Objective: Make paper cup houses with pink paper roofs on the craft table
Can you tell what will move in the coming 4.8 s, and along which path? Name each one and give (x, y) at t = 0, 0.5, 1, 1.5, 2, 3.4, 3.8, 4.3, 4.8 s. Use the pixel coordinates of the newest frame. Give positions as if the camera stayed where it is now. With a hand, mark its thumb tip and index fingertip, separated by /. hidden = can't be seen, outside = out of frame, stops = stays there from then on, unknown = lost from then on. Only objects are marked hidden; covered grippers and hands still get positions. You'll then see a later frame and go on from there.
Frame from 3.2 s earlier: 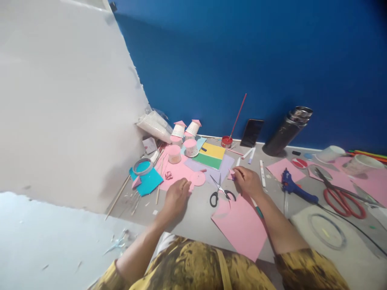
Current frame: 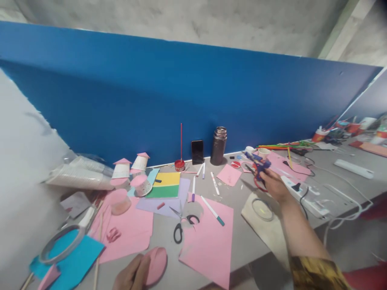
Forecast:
blue hot glue gun: (260, 167) (262, 162) (250, 182) (241, 207) (237, 209) (363, 234) (369, 244) (363, 247) (366, 252)
right hand: (259, 171)/(253, 168) (263, 165)/(259, 164) (254, 188)/(249, 178) (255, 209)/(245, 198) (251, 211)/(240, 200) (351, 252)/(346, 234) (356, 262)/(350, 244) (346, 261)/(348, 253) (353, 266)/(352, 261)

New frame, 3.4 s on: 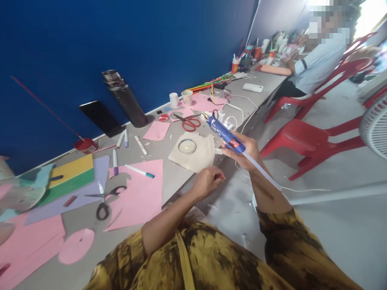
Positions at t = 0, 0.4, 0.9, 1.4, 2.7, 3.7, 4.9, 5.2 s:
blue hot glue gun: (225, 134) (231, 139) (232, 142) (235, 145) (223, 146) (228, 140) (174, 121) (166, 131)
thin white tape roll: (187, 146) (187, 146) (187, 146) (187, 146) (187, 146) (187, 146) (140, 150) (74, 196)
cream cloth bag: (193, 152) (193, 152) (193, 152) (193, 152) (193, 152) (193, 152) (190, 164) (190, 164)
left hand: (220, 180)/(225, 181) (226, 182)/(220, 186) (221, 180)/(219, 185) (226, 181)/(231, 186) (196, 156)/(197, 162) (203, 172)/(204, 161) (137, 160)/(144, 162) (61, 209)/(78, 207)
right hand: (219, 151)/(221, 140) (226, 154)/(227, 144) (226, 157)/(228, 151) (230, 158)/(231, 155) (221, 155)/(221, 161) (224, 148)/(223, 150) (177, 125)/(173, 119) (174, 136)/(166, 130)

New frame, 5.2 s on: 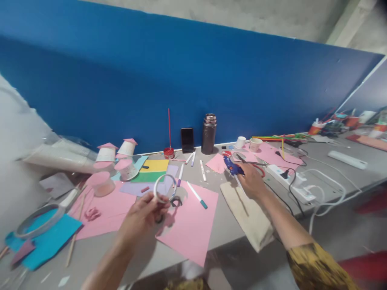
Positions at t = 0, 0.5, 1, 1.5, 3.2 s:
blue hot glue gun: (232, 166) (229, 174) (229, 173) (227, 170) (233, 176)
thin white tape roll: (164, 188) (114, 204) (114, 206) (115, 206) (24, 257)
left hand: (161, 196)/(162, 199) (110, 218)/(113, 219) (110, 219)/(112, 220) (111, 219)/(114, 219) (76, 246)/(80, 238)
right hand: (238, 174)/(233, 165) (237, 179)/(232, 172) (238, 178)/(231, 171) (236, 176)/(229, 167) (237, 179)/(233, 174)

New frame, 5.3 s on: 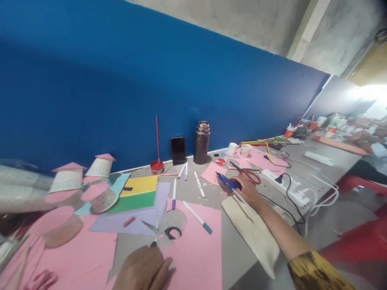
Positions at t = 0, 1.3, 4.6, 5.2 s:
right hand: (237, 187)/(230, 181) (237, 190)/(230, 184) (290, 154)/(268, 150) (259, 148)/(262, 152)

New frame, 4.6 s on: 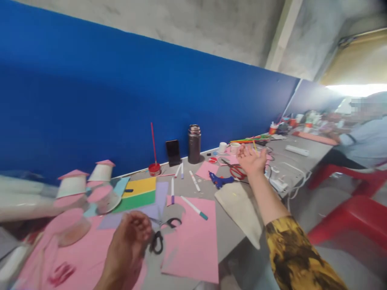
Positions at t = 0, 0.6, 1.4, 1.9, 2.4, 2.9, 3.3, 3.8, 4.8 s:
black power plug with cord: (265, 170) (265, 170) (265, 170) (265, 170) (265, 170) (265, 170) (265, 170) (265, 170) (267, 155)
right hand: (269, 146)/(251, 145) (244, 144)/(246, 147) (238, 147)/(236, 161) (213, 158)/(218, 167) (210, 161)/(216, 169) (216, 156)/(222, 166) (216, 154)/(221, 163) (254, 154)/(257, 152) (261, 158)/(269, 157)

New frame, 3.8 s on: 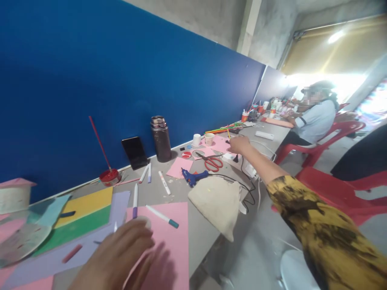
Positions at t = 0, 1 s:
black power plug with cord: (236, 159) (236, 147)
right hand: (225, 147)/(228, 144) (232, 149)/(239, 148)

